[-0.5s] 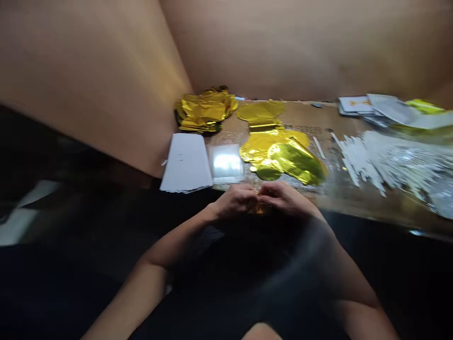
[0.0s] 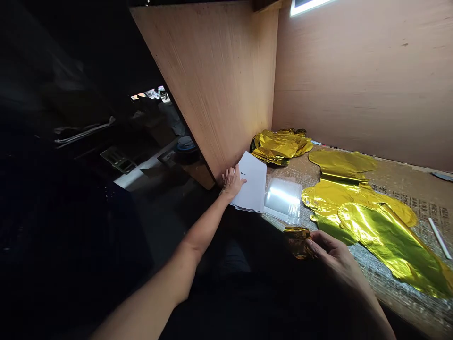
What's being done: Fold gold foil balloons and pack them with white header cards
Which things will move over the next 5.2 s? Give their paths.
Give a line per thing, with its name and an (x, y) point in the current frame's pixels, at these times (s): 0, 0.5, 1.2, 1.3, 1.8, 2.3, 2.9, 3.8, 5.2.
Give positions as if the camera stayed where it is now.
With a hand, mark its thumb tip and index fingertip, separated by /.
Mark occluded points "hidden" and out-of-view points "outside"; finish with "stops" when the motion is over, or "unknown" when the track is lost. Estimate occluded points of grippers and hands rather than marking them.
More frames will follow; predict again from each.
gold foil balloon: (298, 242) (284, 215) hidden hidden hidden hidden hidden hidden hidden
white header card: (250, 182) (280, 192) (317, 261) (321, 260) (337, 233) (330, 228) (327, 240) (351, 230) (320, 259)
clear plastic bag: (283, 200) (283, 200) (283, 200) (283, 200) (283, 200) (283, 200) (283, 197) (320, 199) (320, 235)
left hand: (245, 181)/(239, 167) (275, 204)/(280, 199) (311, 234)/(297, 238) (315, 233)/(302, 235) (343, 224)/(334, 216) (329, 215)/(325, 209) (280, 195)/(270, 187) (315, 209)/(309, 211) (320, 239)/(314, 228)
right hand: (306, 241)/(306, 246) (292, 215)/(291, 220) (325, 242)/(328, 252) (326, 241)/(327, 243) (451, 241)/outside (347, 231)/(355, 247) (345, 243)/(327, 235) (368, 232)/(345, 229) (336, 260)/(325, 269)

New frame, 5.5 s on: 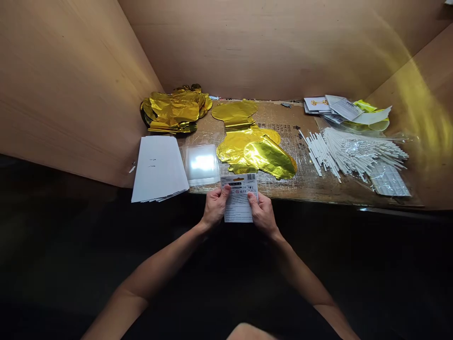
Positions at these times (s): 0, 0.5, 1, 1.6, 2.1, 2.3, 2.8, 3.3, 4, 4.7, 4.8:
white header card: (239, 198) (237, 197) (238, 201) (237, 191) (258, 187) (256, 187) (259, 167) (260, 170) (256, 188) (310, 106) (310, 106)
clear plastic bag: (239, 190) (238, 191) (238, 200) (238, 191) (260, 188) (258, 187) (260, 167) (260, 170) (257, 188) (310, 106) (310, 106)
left hand: (230, 186)/(237, 192) (231, 179)/(230, 176) (227, 185)/(225, 187) (237, 177)/(237, 174) (260, 208)/(266, 190) (258, 209)/(265, 197) (261, 180)/(262, 182) (258, 179)/(263, 181) (256, 197)/(258, 198) (281, 137)/(271, 131) (282, 140)/(276, 134)
right hand: (248, 192)/(241, 196) (248, 192)/(241, 197) (249, 197)/(254, 181) (248, 201)/(247, 201) (268, 202)/(266, 206) (266, 204)/(264, 208) (260, 194)/(251, 188) (271, 185)/(267, 188) (267, 194)/(271, 194) (286, 152)/(282, 154) (289, 150)/(284, 152)

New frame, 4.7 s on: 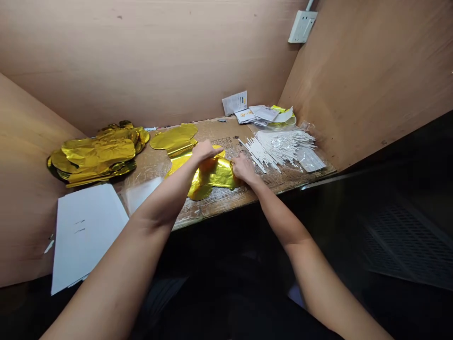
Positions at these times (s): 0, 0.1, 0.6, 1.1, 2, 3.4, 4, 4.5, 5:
gold foil balloon: (212, 172) (217, 171) (230, 147) (209, 158) (203, 205) (198, 235) (170, 236) (152, 247) (158, 249)
white header card: (85, 231) (85, 231) (85, 231) (85, 231) (85, 231) (85, 231) (85, 231) (85, 231) (100, 227)
left hand: (224, 151)/(215, 148) (226, 153)/(220, 149) (219, 153)/(214, 144) (189, 142)/(185, 145) (199, 205)/(202, 209) (190, 216)/(194, 220) (191, 228)/(190, 220) (175, 233)/(185, 221) (88, 232)/(39, 230)
right hand: (233, 163)/(231, 165) (233, 161)/(232, 163) (228, 144)/(224, 138) (220, 133)/(218, 137) (220, 202)/(219, 202) (209, 210)/(207, 213) (189, 222)/(188, 215) (185, 226)/(192, 229) (187, 226)/(192, 229)

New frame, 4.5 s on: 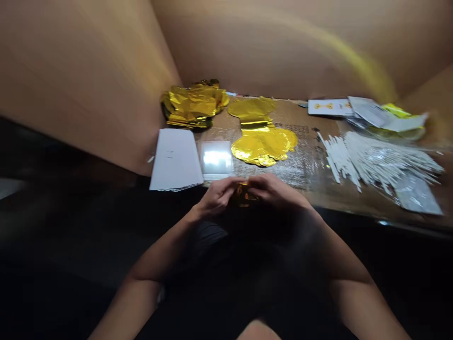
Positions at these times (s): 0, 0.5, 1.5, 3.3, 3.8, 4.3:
white header card: (176, 160) (179, 160) (256, 211) (254, 188) (250, 186) (261, 192)
left hand: (239, 192)/(249, 187) (172, 160)/(149, 144) (255, 188)/(247, 195) (256, 178)/(248, 171) (253, 175)/(245, 170) unknown
right hand: (248, 191)/(252, 196) (245, 191)/(246, 196) (257, 191)/(263, 197) unknown

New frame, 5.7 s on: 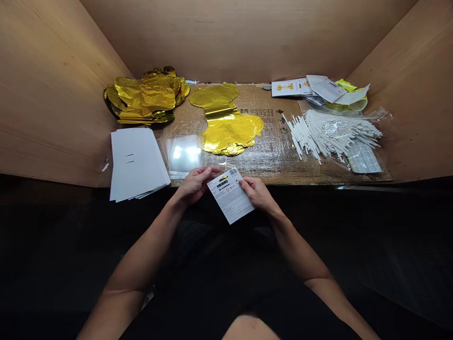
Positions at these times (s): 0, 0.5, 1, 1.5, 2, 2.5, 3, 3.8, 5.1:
white header card: (231, 195) (232, 193) (238, 191) (261, 182) (262, 178) (264, 177) (266, 177) (270, 173) (260, 170)
clear plastic bag: (218, 172) (231, 184) (240, 191) (265, 182) (266, 178) (267, 178) (269, 178) (273, 173) (261, 170)
left hand: (216, 167)/(219, 172) (223, 178)/(222, 180) (238, 174)/(238, 172) (258, 196)/(258, 174) (257, 191)/(261, 178) (259, 195)/(263, 180) (262, 197)/(268, 185) (265, 187)/(270, 182) (253, 178)/(256, 181)
right hand: (238, 180)/(239, 191) (246, 183)/(241, 182) (249, 195)/(246, 201) (265, 189)/(264, 195) (269, 192)/(264, 191) (264, 189)/(262, 194) (267, 190)/(265, 190) (267, 189)/(265, 196) unknown

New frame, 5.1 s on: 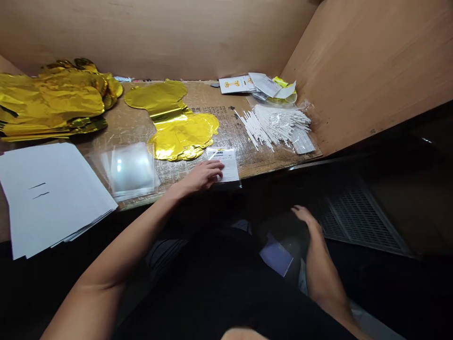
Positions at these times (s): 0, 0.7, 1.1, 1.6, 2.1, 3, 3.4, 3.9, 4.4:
gold foil balloon: (184, 134) (184, 134) (191, 128) (196, 146) (178, 137) (192, 132) (199, 146) (201, 165) (197, 176)
white header card: (224, 165) (222, 177) (246, 53) stops
clear plastic bag: (224, 165) (222, 177) (246, 53) stops
left hand: (217, 175)/(221, 177) (213, 181)/(220, 179) (181, 139)/(175, 140) (191, 140)/(183, 146) unknown

